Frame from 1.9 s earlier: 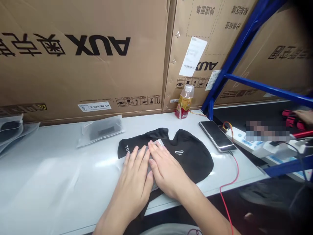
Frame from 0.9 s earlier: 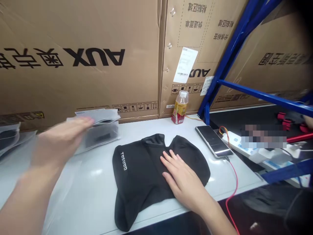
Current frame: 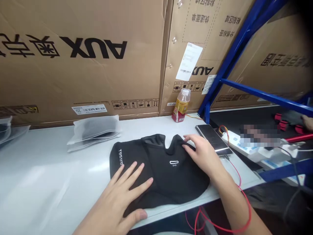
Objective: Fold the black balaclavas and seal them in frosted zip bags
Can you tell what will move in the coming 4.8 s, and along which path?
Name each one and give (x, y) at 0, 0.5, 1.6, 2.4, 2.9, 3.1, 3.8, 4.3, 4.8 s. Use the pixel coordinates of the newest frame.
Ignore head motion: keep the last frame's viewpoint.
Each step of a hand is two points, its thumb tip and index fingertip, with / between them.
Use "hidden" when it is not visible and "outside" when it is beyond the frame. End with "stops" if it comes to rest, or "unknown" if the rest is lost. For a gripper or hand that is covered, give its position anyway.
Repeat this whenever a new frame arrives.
black balaclava: (156, 173) (155, 177) (149, 182) (152, 184) (150, 186) (150, 180) (154, 176) (149, 177) (152, 181)
left hand: (142, 209)/(152, 181) (142, 210)/(152, 182) (126, 148)/(131, 141) outside/(134, 205) (107, 204)/(109, 188) (109, 183)/(110, 175) (152, 181)/(156, 161) (175, 186)/(173, 164) (176, 184)/(172, 163)
right hand: (186, 145)/(185, 143) (188, 143)/(185, 142) (165, 145)/(158, 137) (200, 207)/(186, 182) (200, 192)/(191, 185) (188, 169)/(183, 165) (162, 174)/(153, 158) (179, 170)/(172, 154) (189, 163)/(200, 155)

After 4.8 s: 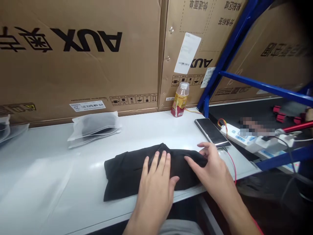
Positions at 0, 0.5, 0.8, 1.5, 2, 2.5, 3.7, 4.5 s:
black balaclava: (152, 171) (147, 162) (147, 162) (147, 158) (141, 167) (138, 176) (133, 184) (134, 184)
frosted zip bag: (34, 197) (34, 197) (34, 197) (34, 197) (34, 197) (34, 197) (58, 197) (83, 190)
left hand: (175, 175)/(172, 155) (154, 181)/(156, 159) (146, 177)/(148, 157) (160, 183)/(158, 158) (131, 165)/(133, 147) (135, 174)/(135, 152) (77, 188)/(78, 187) (105, 180)/(104, 174)
right hand: (188, 155)/(198, 147) (161, 172)/(152, 154) (158, 175)/(150, 156) (165, 155)/(165, 144) (136, 202)/(124, 171) (140, 173)/(137, 154) (134, 189)/(131, 163) (134, 189)/(129, 165)

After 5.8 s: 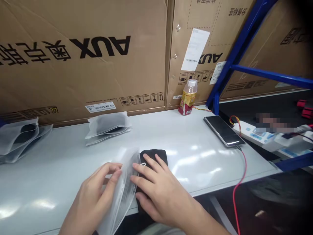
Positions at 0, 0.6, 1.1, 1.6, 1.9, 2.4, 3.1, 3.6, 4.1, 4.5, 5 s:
black balaclava: (152, 175) (152, 176) (154, 190) (156, 183) (150, 180) (146, 176) (145, 168) (143, 171) (140, 173) (145, 168) (135, 188)
frosted zip bag: (120, 189) (119, 188) (116, 181) (123, 180) (120, 177) (120, 178) (122, 161) (119, 174) (121, 171) (126, 167) (130, 163)
left hand: (121, 171)/(122, 172) (113, 179)/(112, 168) (105, 175)/(110, 168) (129, 175)/(132, 170) (125, 173)/(127, 167) (129, 182)/(132, 169) (126, 176)/(126, 185) (127, 175)/(130, 155) (128, 177)/(131, 153) (140, 184)/(137, 152) (133, 196)/(136, 167)
right hand: (138, 198)/(130, 180) (135, 193)/(129, 171) (157, 211)/(143, 177) (164, 196)/(157, 163) (158, 204)/(141, 170) (135, 200)/(133, 166) (136, 173)/(137, 163) (135, 194)/(128, 171) (138, 196)/(129, 174) (132, 190)/(121, 172) (147, 205)/(136, 163)

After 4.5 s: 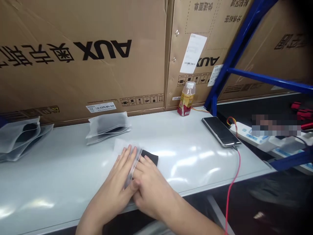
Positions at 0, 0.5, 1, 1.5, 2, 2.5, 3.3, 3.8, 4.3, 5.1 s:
black balaclava: (144, 166) (134, 184) (133, 169) (135, 164) (139, 163) (140, 158) (142, 161) (140, 160) (140, 163) (141, 165)
frosted zip bag: (126, 163) (130, 161) (133, 155) (134, 156) (138, 156) (140, 160) (143, 163) (140, 162) (140, 164) (141, 166)
left hand: (140, 181)/(137, 150) (132, 192)/(135, 164) (132, 179)/(128, 165) (127, 171)/(124, 171) (132, 169)/(124, 175) (123, 177)/(122, 183) (143, 173)/(142, 151) (138, 159)/(139, 144) (138, 166)/(139, 147) (133, 171)/(140, 155)
right hand: (132, 186)/(121, 169) (145, 200)/(135, 161) (150, 170)/(144, 167) (155, 167)/(148, 166) (154, 167)/(153, 162) (170, 163)/(160, 158) (150, 173)/(142, 156) (139, 156)/(138, 142) (142, 159)/(139, 147) (142, 191)/(141, 194)

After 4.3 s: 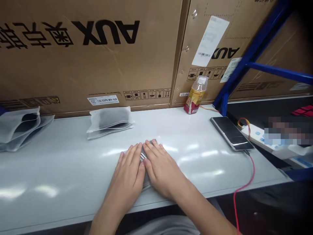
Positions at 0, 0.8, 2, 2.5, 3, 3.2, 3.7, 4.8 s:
black balaclava: (143, 163) (144, 166) (151, 190) (127, 151) (110, 123) (105, 113) stops
frosted zip bag: (143, 164) (144, 168) (152, 193) (128, 151) (110, 121) (105, 112) stops
left hand: (140, 166)/(143, 146) (135, 172)/(143, 155) (136, 208)/(157, 193) unknown
right hand: (146, 159)/(142, 145) (145, 195)/(144, 199) (175, 159)/(170, 146) (173, 162)/(169, 147) (173, 162)/(169, 147) (173, 163)/(168, 147) (165, 173)/(160, 153) (166, 172)/(160, 153)

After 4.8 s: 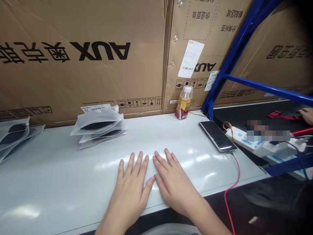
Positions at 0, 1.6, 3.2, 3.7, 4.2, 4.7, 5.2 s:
black balaclava: (97, 122) (116, 179) (152, 167) (151, 166) (150, 164) (148, 173) (152, 172)
frosted zip bag: (97, 121) (114, 177) (41, 194) stops
left hand: (152, 180)/(151, 158) (123, 199)/(125, 196) unknown
right hand: (158, 176)/(152, 158) (159, 176)/(153, 158) (153, 183)/(144, 167) (192, 150)/(195, 137) (189, 161)/(189, 160) (181, 167)/(175, 156) (169, 169)/(166, 149)

